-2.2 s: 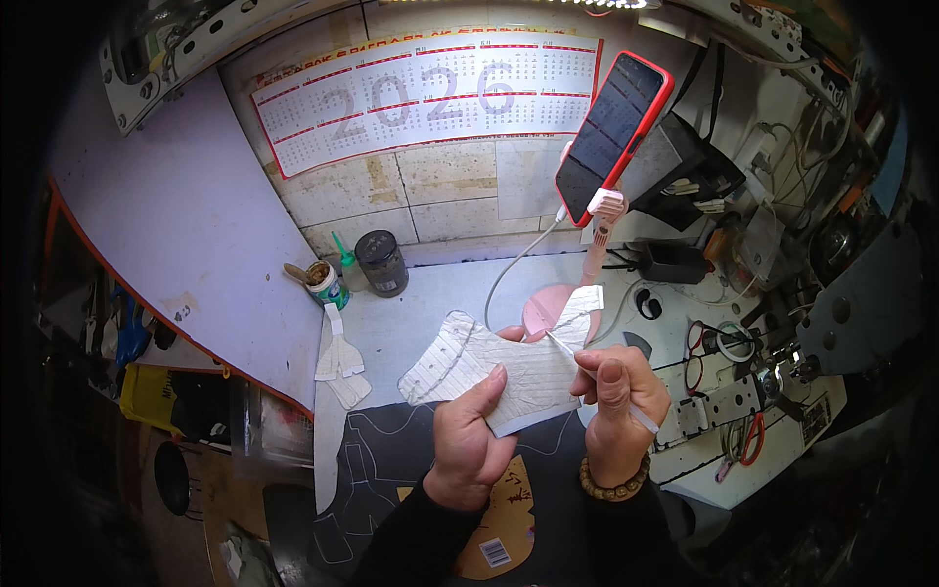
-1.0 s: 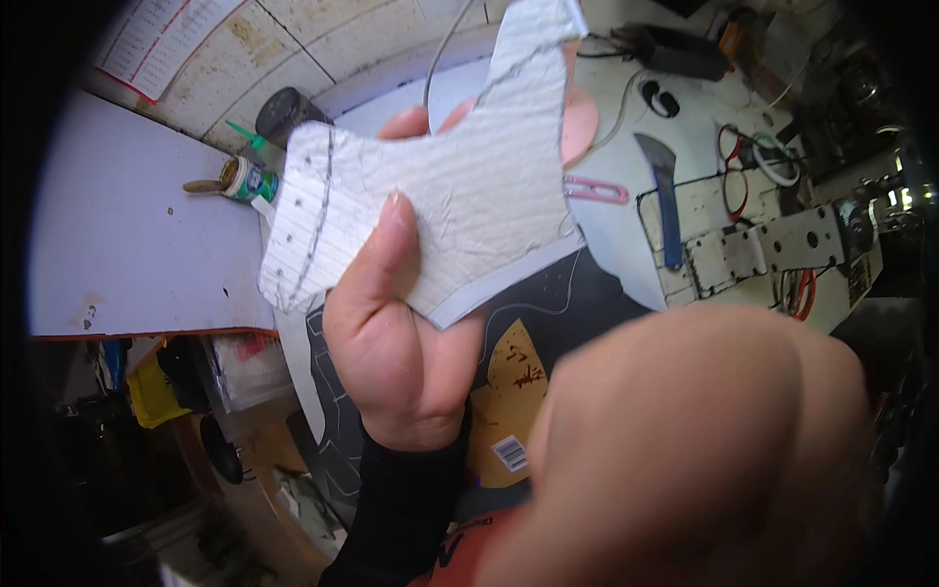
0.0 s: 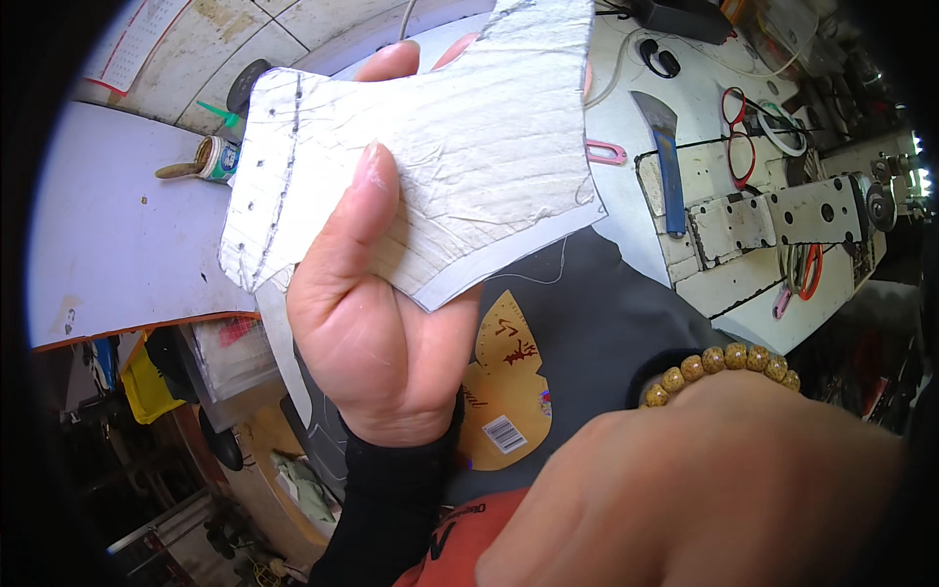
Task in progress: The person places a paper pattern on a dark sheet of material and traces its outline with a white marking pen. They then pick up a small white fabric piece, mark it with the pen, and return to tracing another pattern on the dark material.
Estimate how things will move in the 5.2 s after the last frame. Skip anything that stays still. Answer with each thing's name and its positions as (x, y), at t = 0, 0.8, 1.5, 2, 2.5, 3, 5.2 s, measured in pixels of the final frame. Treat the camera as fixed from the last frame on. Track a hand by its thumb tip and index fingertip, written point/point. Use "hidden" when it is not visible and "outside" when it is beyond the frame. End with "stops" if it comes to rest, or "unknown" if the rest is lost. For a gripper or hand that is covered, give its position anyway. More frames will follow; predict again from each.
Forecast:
white boot-shaped pattern piece: (433, 154) (480, 184) (619, 198) (677, 209) (461, 178) (448, 178) (461, 169)
left hand: (367, 138)/(384, 45) (531, 186)/(526, 108) (714, 294)/(730, 238) (725, 310)/(744, 257) (436, 158)/(461, 102) (359, 145)/(420, 86) (472, 180)/(472, 96)
right hand: outside outside (390, 586)/(374, 553) (377, 564)/(366, 537) (468, 532)/(452, 503) outside outside

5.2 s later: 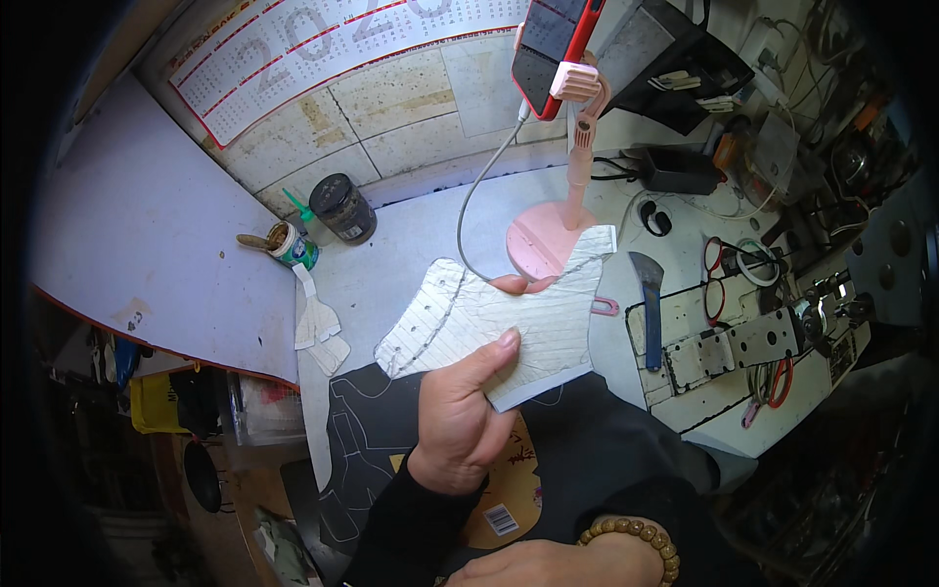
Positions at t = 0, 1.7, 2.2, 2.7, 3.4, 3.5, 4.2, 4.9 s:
white boot-shaped pattern piece: (506, 326) (513, 329) (514, 329) (514, 328) (461, 311) (459, 311) stops
left hand: (513, 335)/(518, 277) (520, 340)/(527, 285) (523, 342)/(530, 284) (525, 342)/(532, 283) (467, 321)/(464, 263) (465, 322)/(462, 264) stops

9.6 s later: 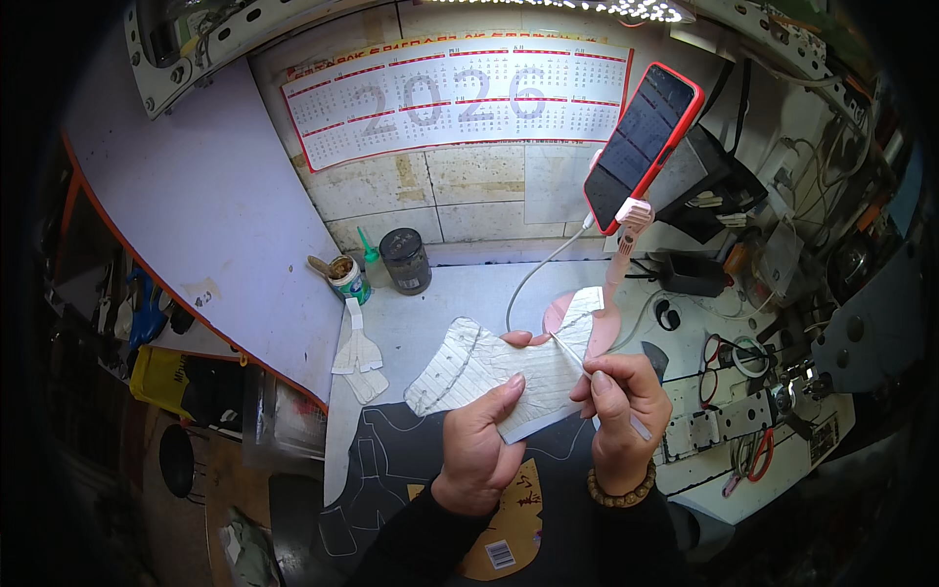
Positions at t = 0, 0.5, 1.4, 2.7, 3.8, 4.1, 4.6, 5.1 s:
white boot-shaped pattern piece: (511, 368) (511, 368) (513, 368) (516, 371) (498, 361) (492, 360) (483, 372) (486, 579)
white marking pen: (598, 385) (597, 384) (598, 385) (616, 351) hidden hidden (683, 498) (600, 542)

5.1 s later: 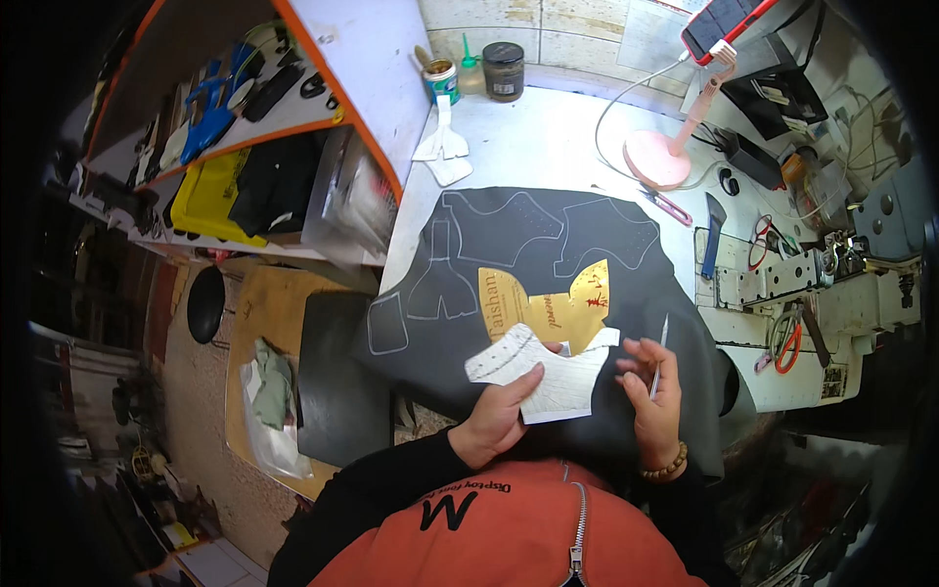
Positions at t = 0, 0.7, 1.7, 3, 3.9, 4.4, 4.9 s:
white boot-shaped pattern piece: (546, 377) (661, 308) (661, 308) (691, 270) (697, 261) stops
white marking pen: (659, 357) (719, 370) (612, 316) hidden (657, 356) (626, 358) (626, 353)
left hand: (539, 364)/(557, 344) (540, 408)/(546, 374) (537, 390)/(549, 365) (519, 380)/(549, 363) stops
right hand: (625, 376)/(636, 341) (703, 357)/(725, 333) (601, 358)/(599, 329) (657, 321)/(658, 293) (642, 345)/(638, 347) (618, 356)/(610, 337) (619, 354)/(613, 333)

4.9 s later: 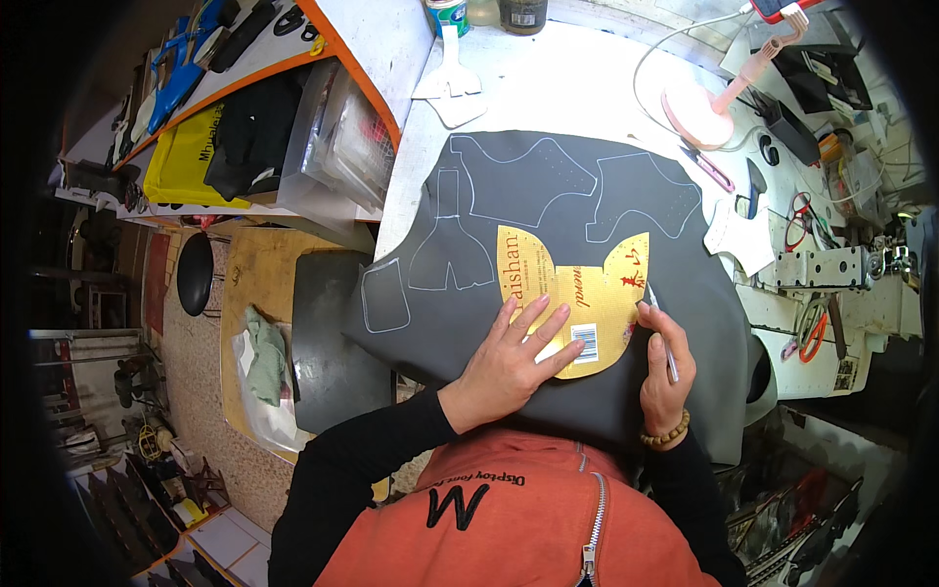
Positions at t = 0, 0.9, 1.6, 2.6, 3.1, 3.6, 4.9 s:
white marking pen: (663, 335) hidden (647, 345) (675, 341) (667, 354) (660, 354) (660, 326)
left hand: (546, 363)/(582, 343) (558, 388)/(579, 344) (567, 382)/(589, 340) (589, 392)/(601, 340) (546, 348)/(560, 313) (567, 385)/(575, 320) (567, 405)/(583, 363)

